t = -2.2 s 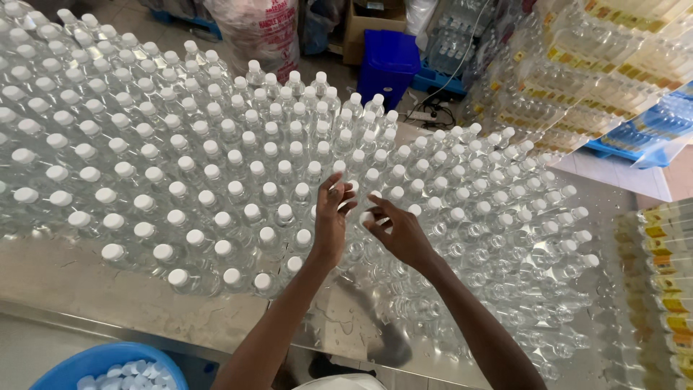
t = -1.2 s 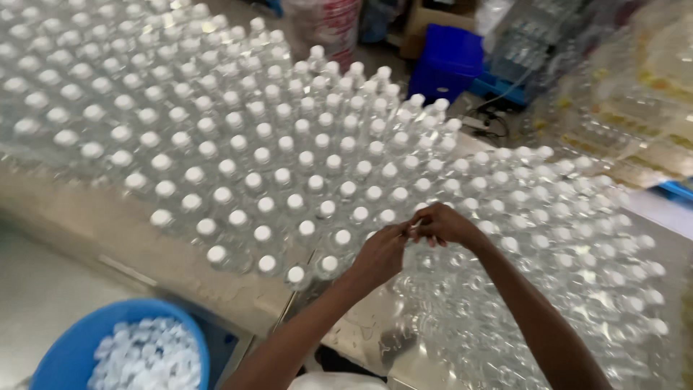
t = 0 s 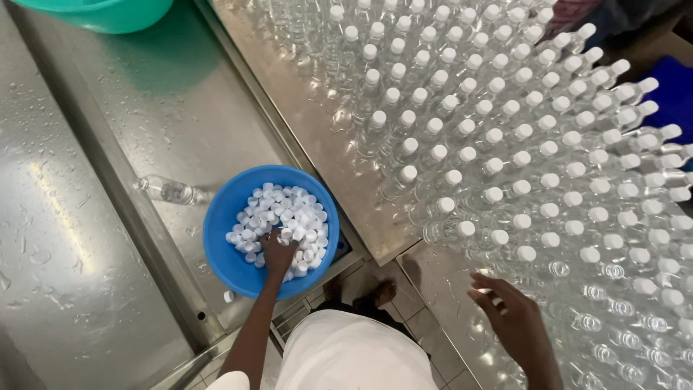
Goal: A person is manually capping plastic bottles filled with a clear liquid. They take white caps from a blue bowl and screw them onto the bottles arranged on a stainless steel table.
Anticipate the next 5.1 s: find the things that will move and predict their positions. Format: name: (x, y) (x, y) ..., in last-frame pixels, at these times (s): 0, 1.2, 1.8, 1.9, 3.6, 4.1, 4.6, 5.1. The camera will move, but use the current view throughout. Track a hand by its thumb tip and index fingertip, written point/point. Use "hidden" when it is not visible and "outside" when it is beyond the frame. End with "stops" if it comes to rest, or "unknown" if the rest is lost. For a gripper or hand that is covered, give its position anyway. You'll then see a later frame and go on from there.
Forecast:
handful of white bottle caps: (281, 233) (275, 234) (262, 229) (265, 228) hidden (377, 271) (452, 287) (485, 318)
white bottle cap: hidden hidden hidden hidden (636, 283) (622, 269) stops
left hand: (298, 240)/(283, 229) (272, 221)/(271, 224) (255, 219)/(269, 213) (256, 217)/(271, 213) unknown
right hand: (473, 297)/(471, 278) (267, 245)/(275, 223) (256, 242)/(251, 229) (257, 240)/(254, 229) (626, 284)/(627, 273) (624, 268)/(605, 263) (624, 268)/(609, 263) (512, 316)/(516, 296)

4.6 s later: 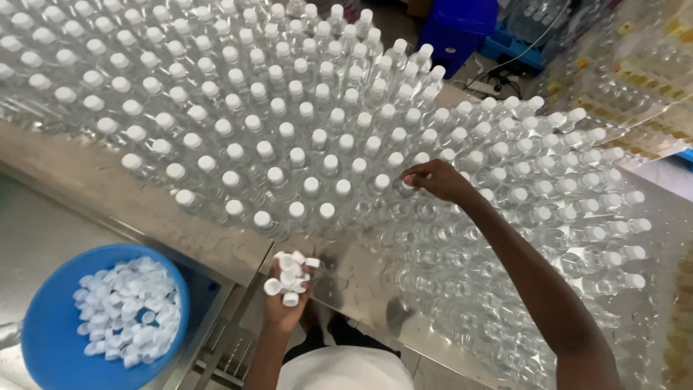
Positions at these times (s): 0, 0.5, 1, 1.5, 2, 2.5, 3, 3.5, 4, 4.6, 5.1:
handful of white bottle caps: (290, 276) (325, 288) (328, 283) (324, 276) (327, 271) (335, 276) (344, 283) (347, 279) (350, 276) (344, 285) (333, 290)
white bottle cap: hidden hidden (372, 233) (360, 207) stops
left hand: (275, 261)/(295, 254) (324, 265)/(332, 267) (326, 263)/(336, 262) (317, 258)/(329, 254) (321, 250)/(333, 247) (331, 255)/(345, 257) (344, 257)/(357, 257) (339, 260)/(350, 256) (342, 258)/(352, 255) (334, 264)/(348, 261) (327, 271)/(339, 267)
right hand: (405, 179)/(401, 178) (323, 277)/(328, 255) (371, 237)/(380, 234) (357, 216)/(361, 196) (360, 207)/(356, 204) (339, 251)/(341, 232) (341, 287)/(342, 267) (424, 219)/(424, 204) (423, 209)/(419, 207) (382, 266)/(379, 246) (399, 229)/(397, 212)

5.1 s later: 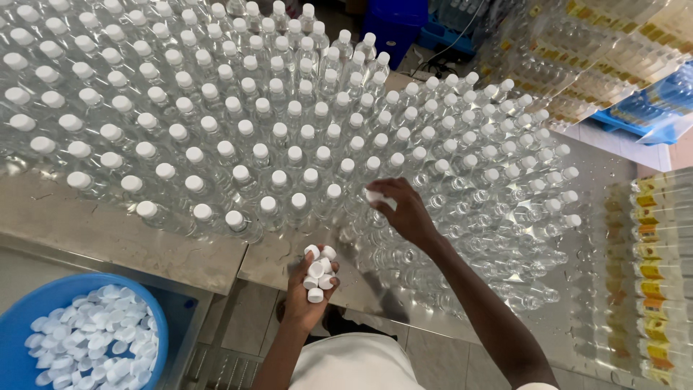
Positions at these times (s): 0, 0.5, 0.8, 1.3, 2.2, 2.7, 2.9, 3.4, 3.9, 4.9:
handful of white bottle caps: (318, 272) (317, 270) (320, 264) (338, 271) (345, 284) (340, 279) (340, 279) (340, 275) (341, 278) (343, 267)
left hand: (310, 254)/(321, 249) (308, 253)/(318, 248) (311, 247)/(321, 243) (333, 252)/(344, 248) (343, 264)/(358, 259) (339, 258)/(353, 252) (339, 256)/(353, 252) (338, 254)/(352, 249) (339, 250)/(356, 247) (334, 245)/(347, 242)
right hand: (373, 204)/(368, 188) (367, 184)/(366, 180) (366, 185)/(365, 187) (364, 202)/(362, 189) (381, 221)/(380, 207) (375, 230)/(373, 208) (378, 214)/(374, 209) (376, 217)/(375, 211) (338, 275)/(342, 255) (417, 184)/(422, 172)

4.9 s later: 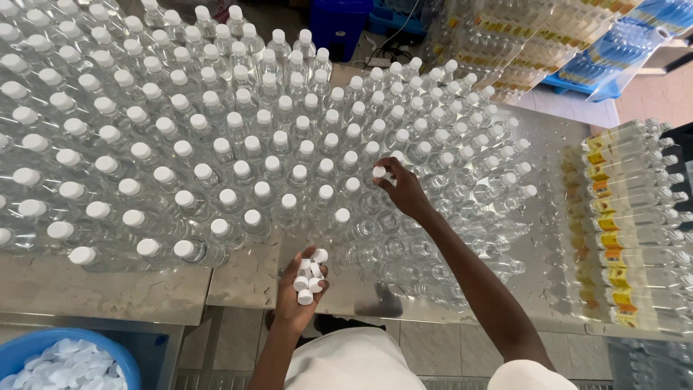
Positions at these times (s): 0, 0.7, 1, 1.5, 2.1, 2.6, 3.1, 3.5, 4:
white bottle cap: hidden hidden hidden hidden hidden (342, 245) (375, 199) stops
left hand: (298, 256)/(312, 250) (292, 256)/(307, 251) (293, 255)/(308, 249) (294, 256)/(307, 250) (303, 256)/(319, 249) (309, 263)/(326, 255) (305, 260)/(319, 256) (308, 257)/(322, 252) (310, 257)/(327, 251)
right hand: (374, 180)/(378, 166) (378, 177)/(385, 168) (376, 184)/(382, 168) (375, 172)/(371, 172) (365, 197)/(369, 188) (345, 255)/(335, 239) (374, 208)/(373, 192) (368, 199)/(365, 196) (357, 242)/(353, 220)

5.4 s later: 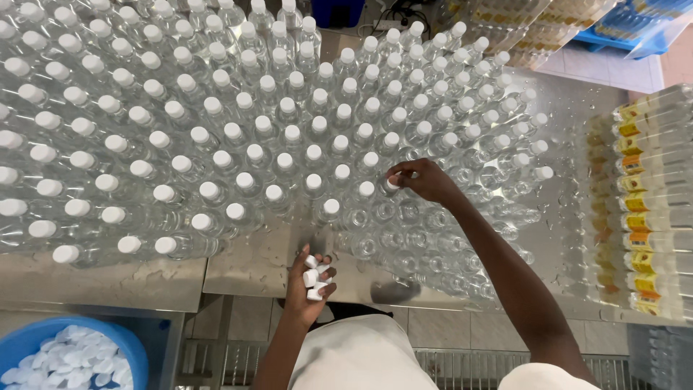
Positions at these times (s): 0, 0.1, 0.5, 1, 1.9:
handful of white bottle caps: (315, 278) (318, 275) (335, 281) (344, 310) (318, 347)
white bottle cap: hidden hidden hidden (384, 208) (417, 151)
left hand: (307, 248)/(317, 259) (309, 245)/(320, 256) (320, 245)/(350, 258) (330, 265)/(372, 269) (304, 306)/(334, 306)
right hand: (390, 178)/(388, 177) (392, 178)/(389, 175) (374, 211)/(371, 193) (391, 212)/(381, 200) (413, 152)/(415, 152)

